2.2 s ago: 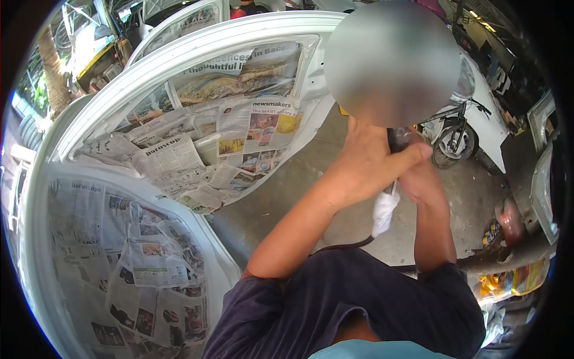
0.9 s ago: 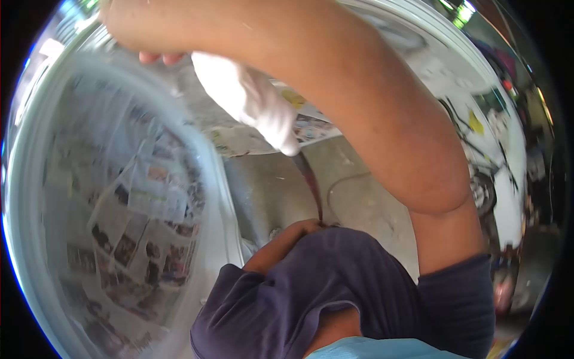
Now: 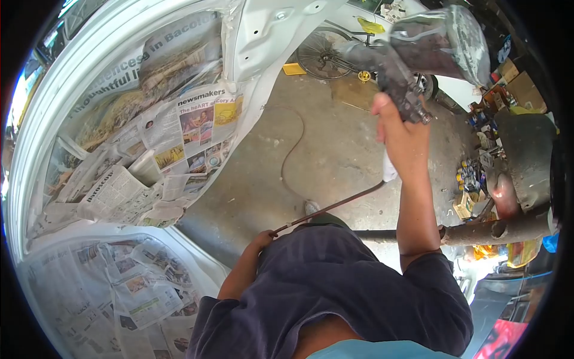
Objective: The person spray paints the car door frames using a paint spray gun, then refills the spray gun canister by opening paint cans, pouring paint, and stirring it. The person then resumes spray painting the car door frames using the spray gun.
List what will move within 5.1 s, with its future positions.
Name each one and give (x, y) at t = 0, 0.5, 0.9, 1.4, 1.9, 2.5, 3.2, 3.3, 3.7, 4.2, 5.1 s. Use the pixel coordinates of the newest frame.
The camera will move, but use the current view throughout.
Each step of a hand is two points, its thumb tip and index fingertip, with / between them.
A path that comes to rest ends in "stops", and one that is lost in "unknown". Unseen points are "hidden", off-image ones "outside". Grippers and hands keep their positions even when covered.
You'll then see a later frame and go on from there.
paint spray gun with canister: (411, 65) (404, 69) (350, 94) (310, 117) (308, 104) (326, 77) (358, 107) (363, 112) (303, 116) (305, 94) (259, 145)
red air hose: (330, 207) (336, 211) (326, 216) (306, 212) (308, 207) (324, 204) (343, 190) (332, 199) (319, 225) (329, 202) (291, 182)
left hand: (277, 238)/(276, 236) (275, 239)/(273, 237) (267, 240)/(269, 237) (265, 239)/(261, 241) (262, 241)/(255, 241) (265, 235)/(261, 232) (279, 214)/(276, 211) (268, 220)/(264, 216) (261, 238)/(257, 235) (276, 227)/(272, 223) (264, 197)/(262, 196)
right hand: (384, 91)/(379, 94) (377, 91)/(381, 92) (330, 116)/(337, 113) (299, 130)/(301, 133) (305, 108)/(300, 118) (322, 76)/(313, 87) (354, 75)/(348, 88) (343, 85)/(340, 97) (301, 121)/(296, 130) (304, 96)/(300, 103) (267, 159)/(265, 152)

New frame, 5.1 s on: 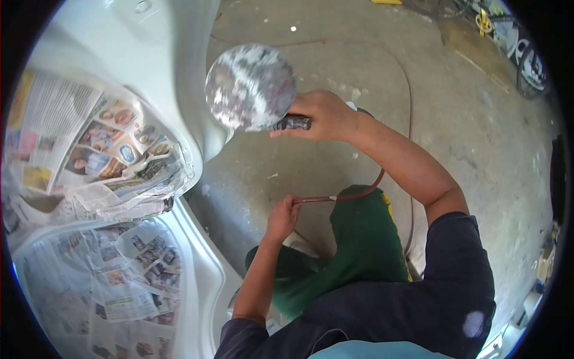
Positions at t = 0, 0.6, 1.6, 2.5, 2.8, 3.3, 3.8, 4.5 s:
paint spray gun with canister: (256, 94) (314, 39) (354, 36) (285, 77) (281, 130) (249, 166) (201, 211) (243, 169)
red air hose: (354, 197) (380, 247) (357, 265) (339, 235) (351, 237) (332, 241) (290, 279) (301, 266)
left hand: (298, 204)/(296, 200) (341, 230)/(331, 227) (341, 254)/(335, 248) (340, 260)/(337, 256) (342, 263)/(338, 258) (340, 274)/(342, 271) (342, 259)/(345, 248) (354, 273)/(359, 266)
right hand: (279, 138)/(278, 115) (289, 124)/(303, 85) (316, 113)/(324, 71) (277, 111)/(279, 88) (288, 149)/(277, 137) (256, 179)/(249, 176) (217, 215)/(210, 212) (250, 192)/(243, 177)

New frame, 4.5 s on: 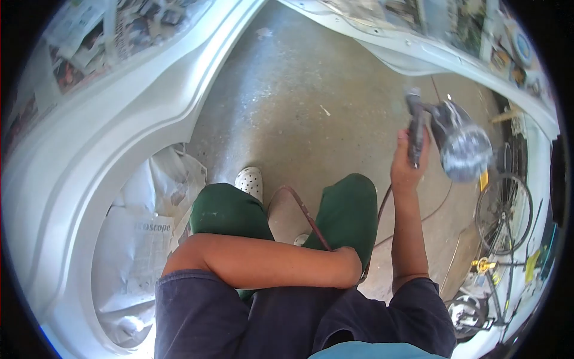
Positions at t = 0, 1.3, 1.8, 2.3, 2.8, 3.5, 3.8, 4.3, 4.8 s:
paint spray gun with canister: (438, 130) (225, 32) outside outside hidden hidden hidden hidden hidden
red air hose: (314, 226) (387, 208) (428, 160) (335, 29) hidden hidden hidden hidden hidden
left hand: (338, 280)/(339, 276) (354, 241)/(359, 241) (353, 258)/(367, 253) (259, 264)/(281, 253) (233, 321)/(249, 323) unknown
right hand: (401, 134)/(416, 122) (220, 62)/(236, 54) (215, 23)/(228, 17) outside unknown

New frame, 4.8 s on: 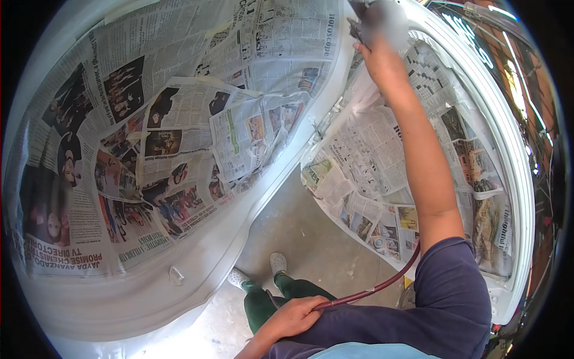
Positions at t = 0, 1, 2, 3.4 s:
paint spray gun with canister: (370, 20) outside outside outside
red air hose: (381, 286) (394, 285) (408, 289) (402, 304)
left hand: (319, 312)/(328, 301) (315, 328)/(327, 315) (337, 337)/(348, 323) (330, 337)/(341, 317)
right hand: (358, 45)/(373, 42) outside outside/(343, 10) outside

